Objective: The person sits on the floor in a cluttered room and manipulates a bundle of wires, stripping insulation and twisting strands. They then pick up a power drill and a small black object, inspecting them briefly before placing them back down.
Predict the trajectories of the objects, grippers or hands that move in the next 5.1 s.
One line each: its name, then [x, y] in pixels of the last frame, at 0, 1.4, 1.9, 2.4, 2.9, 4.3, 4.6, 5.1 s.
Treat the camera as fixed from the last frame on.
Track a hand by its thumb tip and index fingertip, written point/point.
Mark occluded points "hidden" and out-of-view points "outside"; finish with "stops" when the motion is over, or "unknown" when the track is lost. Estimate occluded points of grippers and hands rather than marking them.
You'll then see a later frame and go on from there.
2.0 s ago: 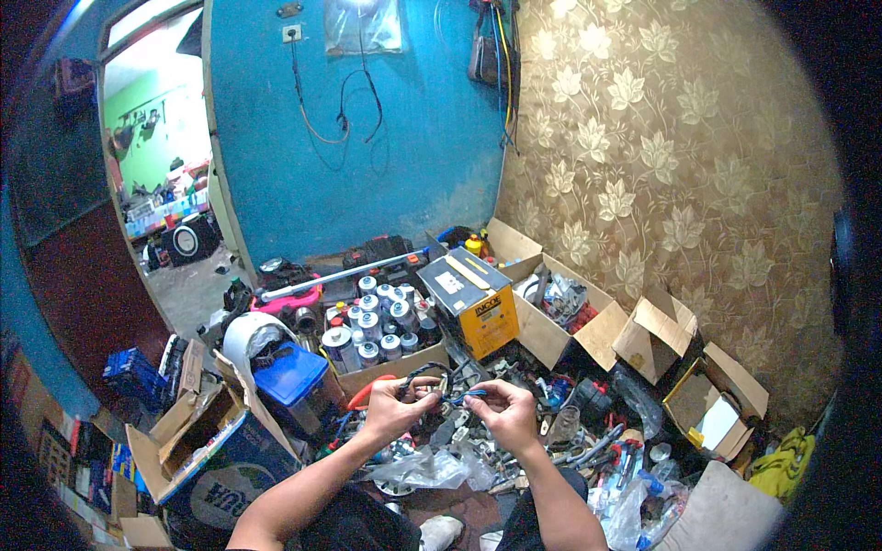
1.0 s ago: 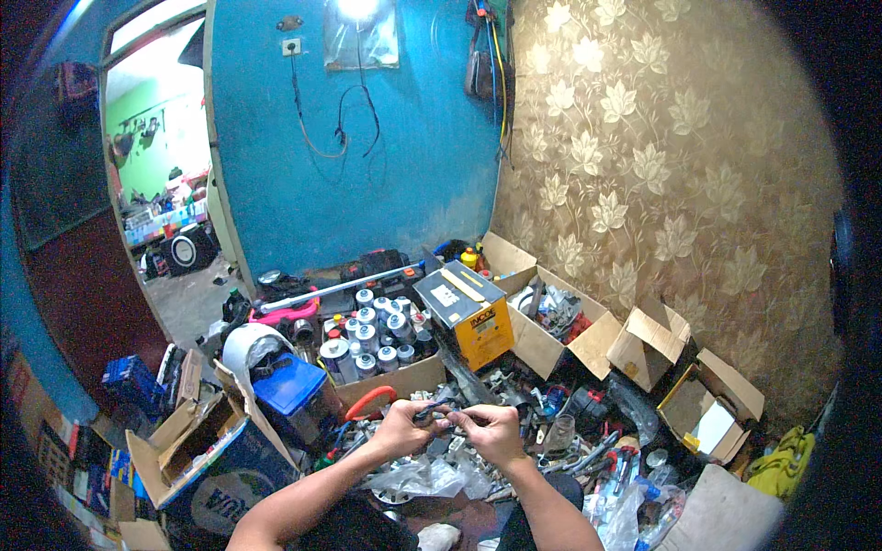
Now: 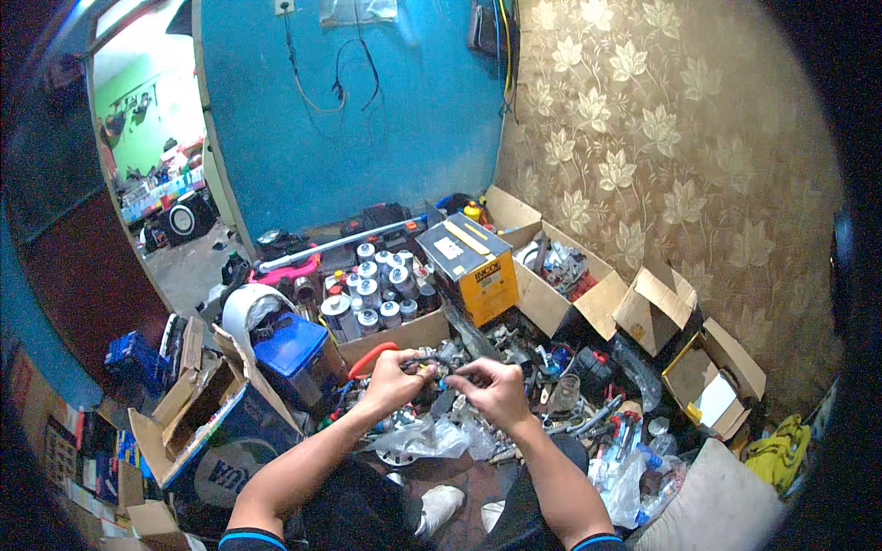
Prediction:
black and blue wire bundle: [438, 366] [451, 347] [512, 386] [500, 373] [527, 373] [492, 388] stops
left hand: [433, 366]/[431, 365] [450, 357]/[449, 349] [505, 403]/[510, 401] [503, 392]/[497, 383] [513, 369]/[517, 379] [487, 378]/[478, 386] [483, 377]/[476, 395] [451, 356]/[462, 383]
right hand: [450, 379]/[460, 373] [487, 371]/[494, 365] [529, 424]/[518, 389] [507, 394]/[517, 365] [552, 366]/[563, 365] [499, 408]/[501, 380] [499, 398]/[505, 383] [566, 370]/[555, 375]

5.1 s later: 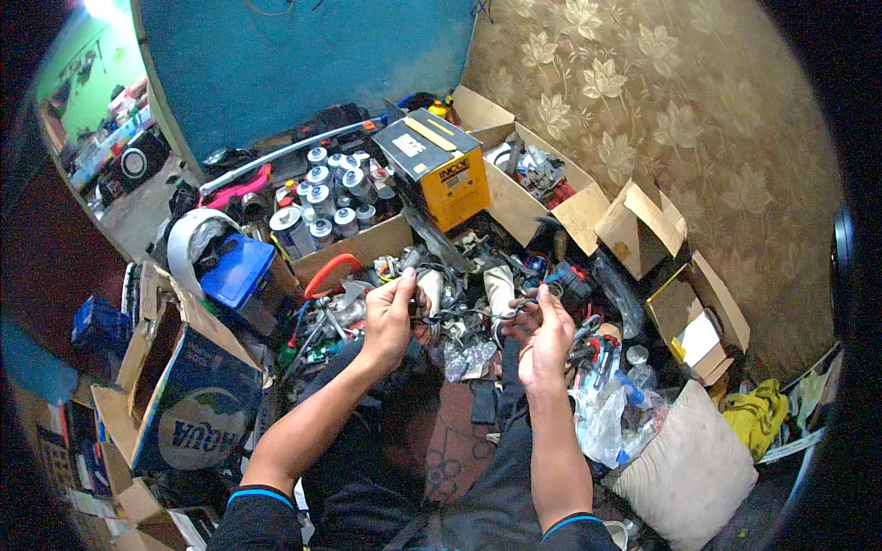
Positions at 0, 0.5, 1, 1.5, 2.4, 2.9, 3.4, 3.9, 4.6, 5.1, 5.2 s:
black and blue wire bundle: [463, 314] [456, 298] [451, 297] [450, 305] [439, 316] [438, 317] [448, 311] [444, 305] [465, 300] [436, 314] [435, 314]
left hand: [407, 269]/[422, 303] [423, 277]/[434, 307] [443, 297]/[439, 324] [442, 298]/[448, 330] [389, 263]/[405, 299] [406, 275]/[422, 298] [424, 278]/[426, 303] [388, 261]/[395, 276] [413, 277]/[414, 289] [445, 315]/[436, 319] [446, 312]/[434, 318]
right hand: [548, 288]/[534, 293] [488, 310]/[492, 292] [474, 316]/[477, 305] [462, 324]/[450, 322] [486, 317]/[475, 324] [461, 324]/[455, 325] [479, 318]/[471, 317] [536, 302]/[531, 337] [549, 293]/[532, 296] [457, 335]/[458, 314] [453, 339]/[454, 327]

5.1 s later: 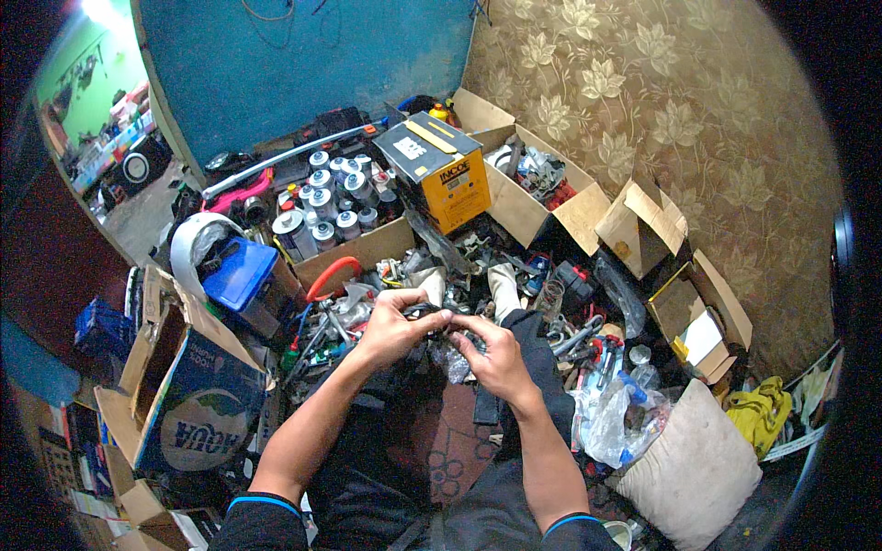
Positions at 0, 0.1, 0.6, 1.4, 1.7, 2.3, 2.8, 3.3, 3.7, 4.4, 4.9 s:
black and blue wire bundle: [437, 314] [436, 314] [436, 314] [437, 300] [450, 300] [455, 311] [448, 314] [444, 307] [453, 299] [453, 301] [461, 298]
left hand: [446, 315]/[437, 320] [447, 312]/[435, 318] [446, 313]/[417, 328] [410, 276]/[430, 289] [433, 288]/[442, 307] [446, 295]/[453, 316] [451, 301]/[449, 309] [443, 302]/[447, 296] [440, 302]/[443, 301] [431, 306]/[443, 294] [427, 298]/[440, 285]
right hand: [458, 335]/[459, 315] [454, 339]/[455, 328] [457, 347]/[454, 343] [463, 318]/[455, 314] [474, 316]/[467, 297] [468, 333]/[466, 312] [469, 336]/[456, 320] [456, 314]/[446, 302] [473, 302]/[472, 303] [475, 307]/[473, 286] [510, 292]/[508, 288]

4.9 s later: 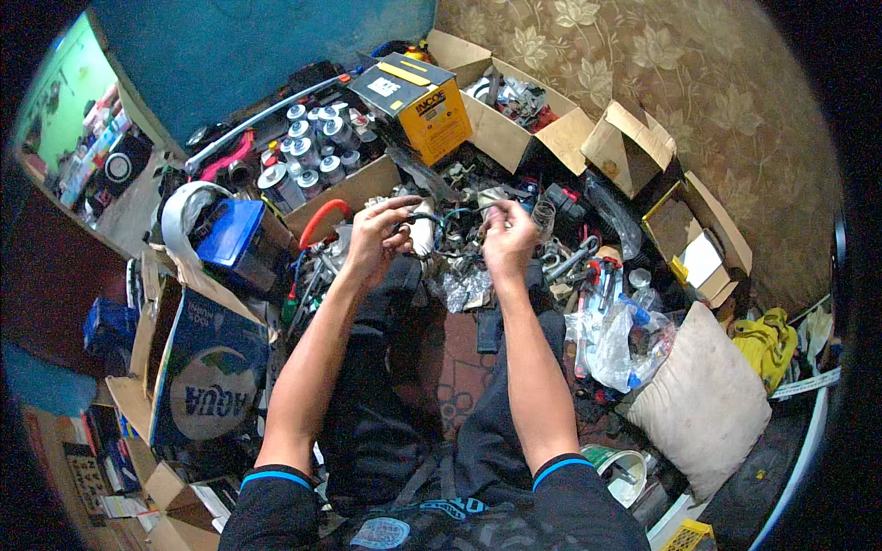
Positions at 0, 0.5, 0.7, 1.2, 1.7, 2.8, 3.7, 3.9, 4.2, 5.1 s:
black and blue wire bundle: [444, 216] [445, 203] [430, 195] [390, 196] [371, 217] [390, 224] [398, 221] [397, 214] [382, 227] [393, 220]
left hand: [409, 217]/[421, 204] [380, 193]/[384, 212] [386, 193]/[386, 216] [347, 182]/[360, 190] [341, 213]/[352, 218] [366, 228]/[377, 220] [365, 221]/[376, 226] [342, 216]/[354, 219] [348, 220]/[359, 226] [344, 219]/[349, 225]
right hand: [494, 207]/[492, 204] [519, 209]/[521, 205] [485, 226]/[482, 207] [434, 179]/[434, 175] [406, 212]/[413, 204] [404, 236]/[414, 214] [434, 199]/[424, 216] [460, 178]/[461, 205] [416, 217]/[434, 235] [458, 181]/[451, 201]

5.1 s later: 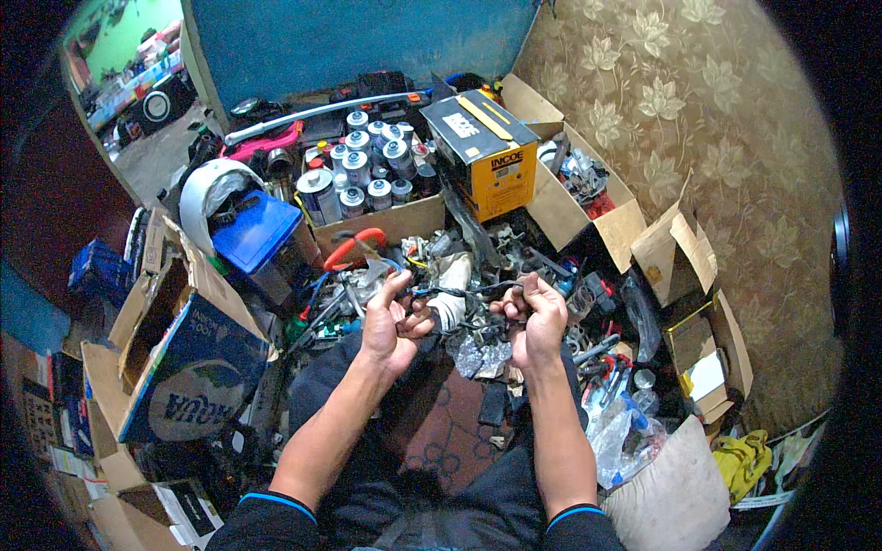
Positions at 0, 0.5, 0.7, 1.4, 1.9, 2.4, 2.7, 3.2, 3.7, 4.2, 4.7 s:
black and blue wire bundle: [458, 292] [436, 305] [443, 308] [467, 298] [453, 298] [450, 304] [452, 307] [453, 308] [452, 316] [465, 315] [447, 317]
left hand: [403, 273]/[406, 281] [403, 273]/[398, 299] [436, 303]/[415, 300] [429, 289]/[435, 288] [436, 292]/[446, 299] [428, 291]/[435, 303] [422, 293]/[450, 293] [457, 312]/[451, 285] [448, 318]/[447, 309] [458, 327]/[458, 321] [448, 327]/[448, 317]
right hand: [536, 270]/[523, 290] [484, 305]/[488, 310] [487, 329]/[486, 326] [516, 279]/[532, 268] [478, 295]/[474, 289] [466, 310]/[455, 298] [467, 313]/[474, 290] [476, 311]/[471, 321] [489, 316]/[489, 327] [545, 266]/[532, 277] [476, 315]/[473, 298]

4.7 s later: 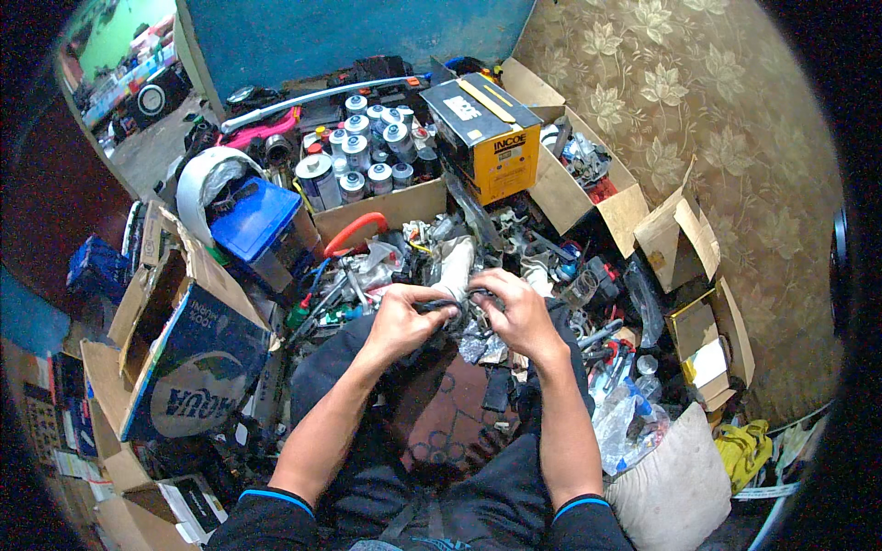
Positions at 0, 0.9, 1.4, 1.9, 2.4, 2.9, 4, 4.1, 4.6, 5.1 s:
black and blue wire bundle: [452, 302] [462, 296] [437, 290] [447, 285] [453, 291] [432, 294] [460, 294] [459, 294] [476, 293] [482, 297]
left hand: [454, 312]/[453, 301] [455, 303]/[448, 298] [450, 302]/[418, 305] [449, 282]/[441, 291] [438, 272]/[445, 285] [421, 266]/[436, 286] [441, 277]/[434, 270] [440, 279]/[434, 271] [454, 289]/[461, 278] [469, 311]/[465, 312]
right hand: [482, 300]/[479, 282] [560, 266]/[549, 253] [534, 269]/[538, 249] [468, 289]/[463, 290] [473, 294]/[467, 253] [456, 301]/[447, 285] [469, 290]/[480, 281] [470, 290]/[480, 281] [490, 282]/[499, 277] [495, 289]/[501, 279]

